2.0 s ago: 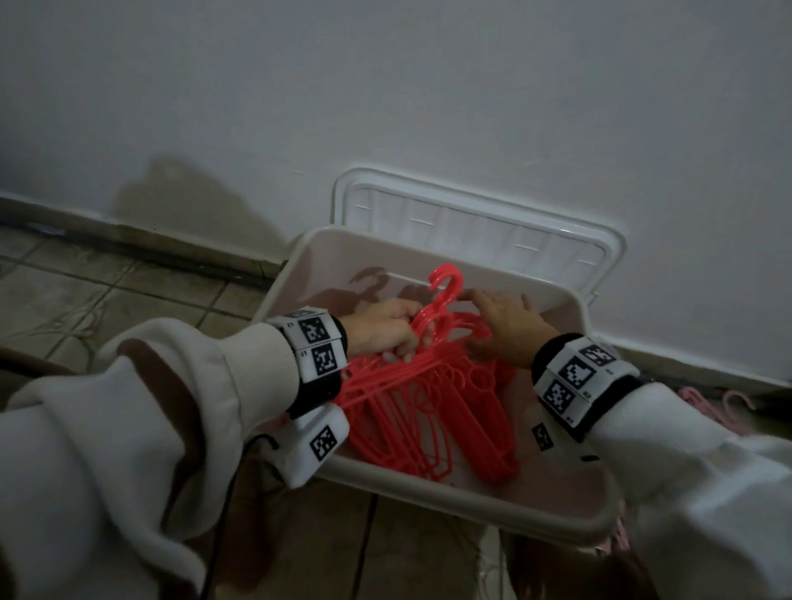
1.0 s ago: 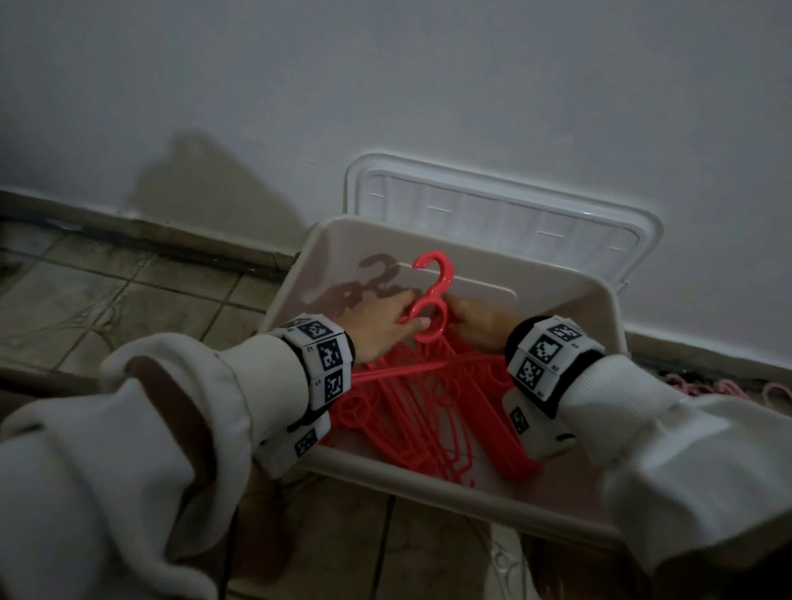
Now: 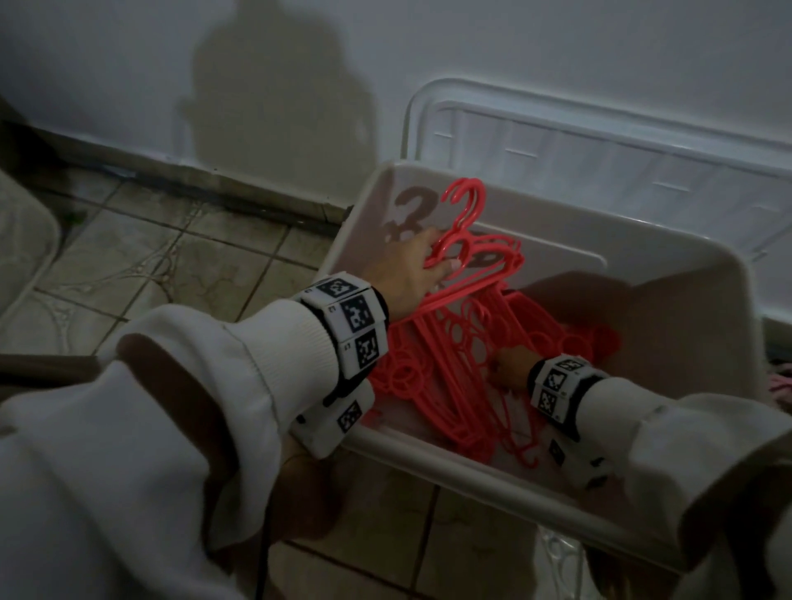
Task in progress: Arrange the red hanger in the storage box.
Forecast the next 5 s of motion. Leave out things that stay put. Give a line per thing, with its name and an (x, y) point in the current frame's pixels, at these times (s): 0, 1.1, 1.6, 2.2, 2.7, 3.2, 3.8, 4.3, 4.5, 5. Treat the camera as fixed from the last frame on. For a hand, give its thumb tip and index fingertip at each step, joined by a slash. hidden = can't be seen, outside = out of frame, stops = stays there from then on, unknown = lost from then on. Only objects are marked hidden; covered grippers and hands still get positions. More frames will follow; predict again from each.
bunch of red hangers: (443, 275) (483, 259) (476, 261) (475, 259) (480, 271) (486, 279) (498, 301) (494, 318) (493, 324) (441, 287)
red plastic hanger: (489, 377) (590, 368) (610, 364) (664, 328) (586, 352) (503, 295) hidden hidden hidden hidden
left hand: (462, 261)/(456, 253) (506, 251)/(487, 238) (504, 249)/(484, 238) (504, 249)/(485, 227) (501, 258)/(503, 253) (508, 281)/(513, 271) (508, 315)/(510, 294) (481, 310)/(479, 304) (492, 346)/(499, 304) (462, 266)/(437, 268)
right hand: (493, 372)/(498, 376) (625, 349)/(625, 353) (648, 334)/(640, 335) (686, 307)/(681, 312) (564, 312)/(579, 328) (462, 334)/(448, 322) (526, 289)/(517, 266) (517, 307)/(493, 282) (519, 309)/(494, 295) (557, 336)/(566, 335)

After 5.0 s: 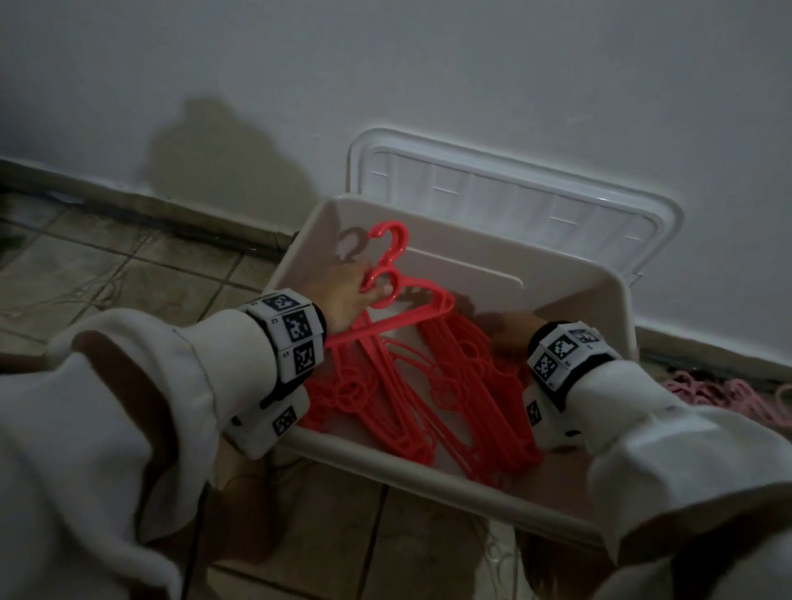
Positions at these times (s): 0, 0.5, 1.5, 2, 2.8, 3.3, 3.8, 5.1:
bunch of red hangers: (377, 303) (390, 294) (389, 272) (391, 267) (406, 290) (381, 291) (375, 292) (394, 280)
red plastic hanger: (445, 396) (445, 393) (487, 356) (495, 349) (419, 302) hidden hidden hidden
red plastic hanger: hidden hidden (435, 400) (435, 400) (435, 400) (435, 400) (437, 394) (496, 334)
left hand: (394, 283)/(375, 287) (400, 270)/(381, 278) (413, 261)/(395, 279) (418, 258)/(407, 271) (430, 332)/(428, 298) (375, 305)/(382, 294) (367, 307)/(381, 292) (392, 295)/(396, 284)
right hand: (482, 347)/(492, 347) (438, 384)/(454, 379) (476, 319)/(486, 336) (497, 335)/(495, 337) (423, 302)/(426, 298) (441, 328)/(445, 336) (441, 409)/(445, 402) (493, 326)/(494, 331)

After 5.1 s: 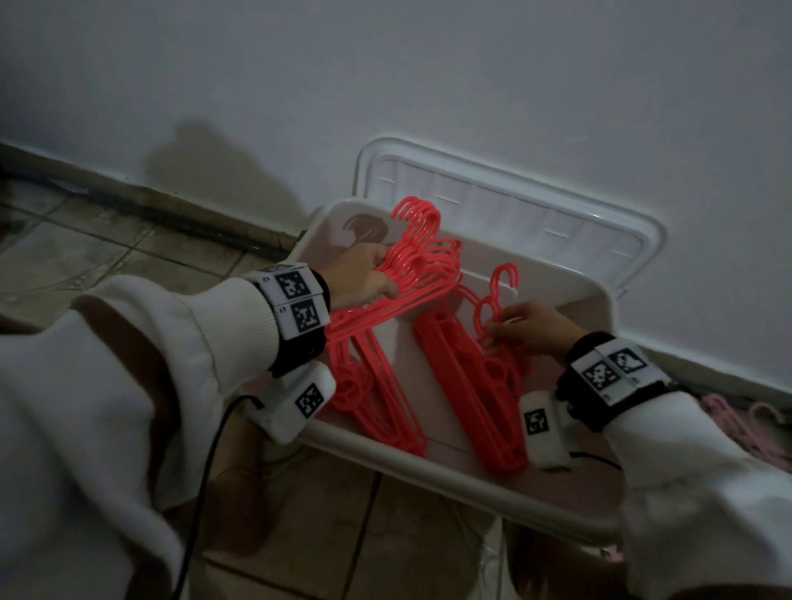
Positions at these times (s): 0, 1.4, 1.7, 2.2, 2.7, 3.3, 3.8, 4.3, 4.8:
bunch of red hangers: (398, 278) (441, 301) (449, 310) (445, 324) (465, 308) (402, 264) (414, 270) (442, 310) (535, 372)
red plastic hanger: (493, 334) (438, 314) hidden hidden hidden hidden hidden hidden hidden
small bunch of red hangers: hidden hidden hidden hidden hidden (499, 332) (542, 318) (553, 306) (542, 281)
left hand: (395, 293)/(401, 282) (411, 332)/(432, 306) (412, 322)/(430, 307) (437, 282)/(435, 293) (442, 267)/(449, 289) (393, 239)/(403, 242) (392, 248)/(406, 261) (419, 308)/(417, 310) (515, 362)/(499, 354)
right hand: (489, 329)/(489, 333) (449, 344)/(445, 271) (455, 305)/(444, 279) (449, 311)/(437, 281) (466, 289)/(462, 279) (531, 327)/(521, 318) (551, 305)/(560, 317) (564, 291)/(569, 303) (561, 277)/(560, 276)

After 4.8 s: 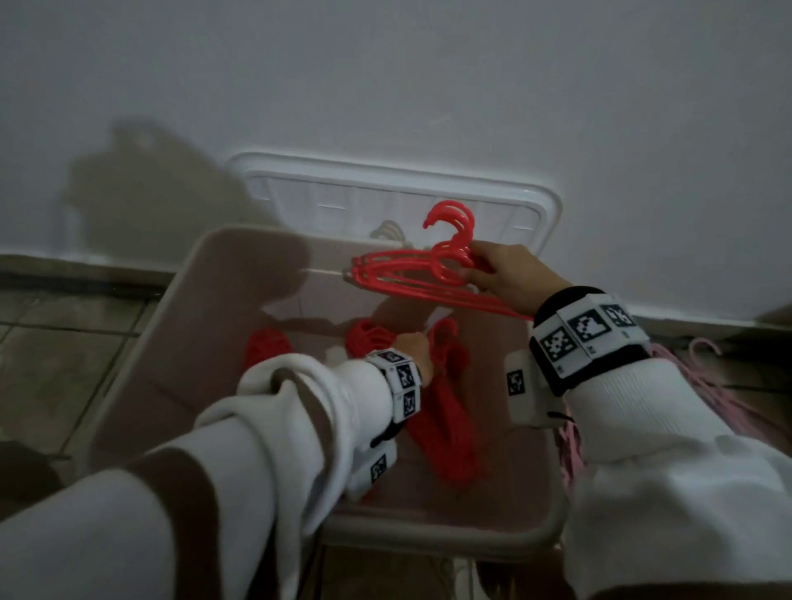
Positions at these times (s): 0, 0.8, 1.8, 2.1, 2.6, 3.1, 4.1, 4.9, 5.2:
bunch of red hangers: (427, 390) (420, 387) (411, 361) stops
small bunch of red hangers: (445, 275) (410, 297) (310, 361) (285, 420) (288, 415) (305, 417) (331, 423) stops
left hand: (442, 363)/(427, 357) (392, 376)/(396, 377) (173, 327)/(177, 269) (173, 325)/(175, 267) (179, 328)/(173, 268) (167, 330)/(173, 266) (173, 325)/(177, 266) (369, 329)/(373, 295) (577, 417)/(566, 350)
right hand: (456, 270)/(459, 267) (416, 290)/(413, 279) (284, 378)/(293, 369) (255, 399)/(265, 404) (282, 372)/(306, 341) (309, 413)/(310, 412) (359, 363)/(361, 345) (479, 321)/(464, 295) (669, 437)/(655, 401)

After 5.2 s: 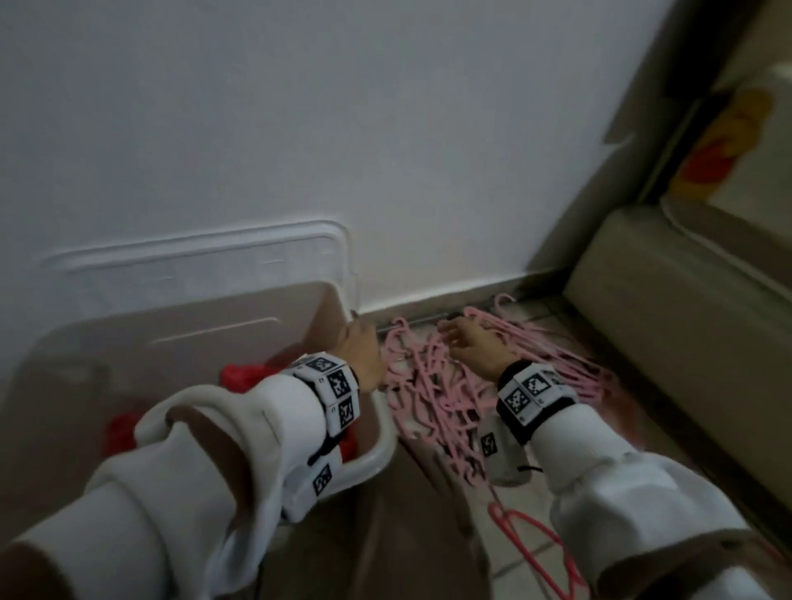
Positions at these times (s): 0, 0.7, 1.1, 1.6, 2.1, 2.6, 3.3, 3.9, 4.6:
red plastic hanger: hidden (526, 556) (498, 527) (490, 521) (490, 521) (490, 521) (490, 521) (517, 525) (517, 512)
red plastic hanger: (538, 550) (590, 597) (559, 551) (567, 555) (546, 519) (532, 528) (573, 522) (589, 540) (557, 598)
red plastic hanger: hidden outside outside outside (572, 564) (601, 547) (627, 565) (627, 565) outside
red plastic hanger: hidden (611, 453) (611, 453) (611, 453) (611, 453) (611, 453) (611, 453) (608, 460) (594, 481)
red plastic hanger: hidden (701, 519) (701, 519) (701, 519) (701, 519) (701, 519) (708, 517) (680, 556) (613, 578)
left hand: (386, 364)/(371, 324) (403, 383)/(389, 349) (409, 389)/(389, 355) unknown
right hand: (453, 356)/(443, 338) (556, 555)/(565, 507) (550, 567)/(584, 527) outside (517, 499)/(515, 470) (538, 525)/(548, 493) (610, 464)/(629, 452) (623, 493)/(635, 495) (562, 541)/(594, 534)

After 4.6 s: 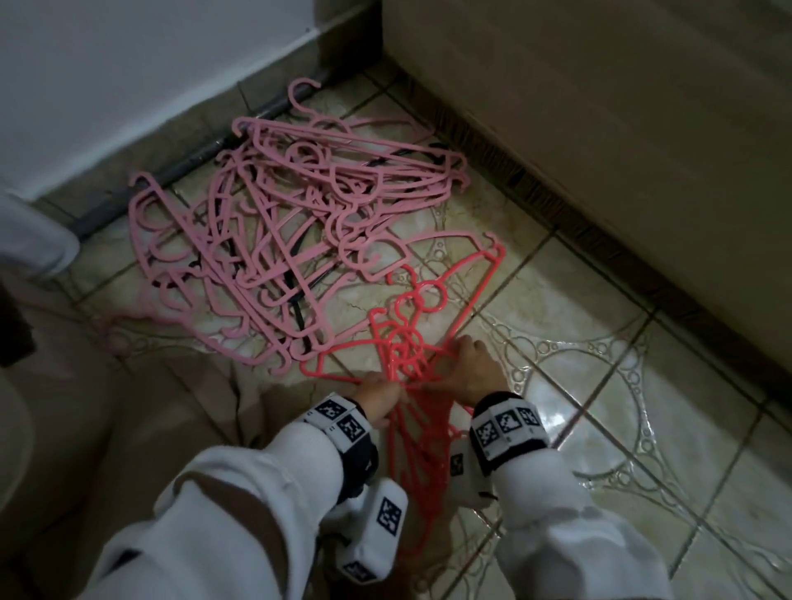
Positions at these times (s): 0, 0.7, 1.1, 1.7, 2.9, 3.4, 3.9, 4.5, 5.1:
red plastic hanger: (384, 353) (400, 338) (448, 283) hidden outside outside outside outside outside
red plastic hanger: (421, 427) (442, 427) (496, 405) outside outside hidden hidden hidden hidden
red plastic hanger: (418, 476) (447, 479) (506, 497) hidden hidden hidden hidden hidden hidden
red plastic hanger: (443, 301) (425, 282) (482, 209) hidden outside outside outside outside outside
red plastic hanger: (464, 396) (537, 422) (647, 424) hidden outside outside outside outside outside
left hand: (403, 400)/(404, 390) (441, 398)/(449, 391) (494, 376)/(489, 326) unknown
right hand: (409, 384)/(449, 354) (451, 350)/(457, 340) (508, 305)/(509, 292) unknown

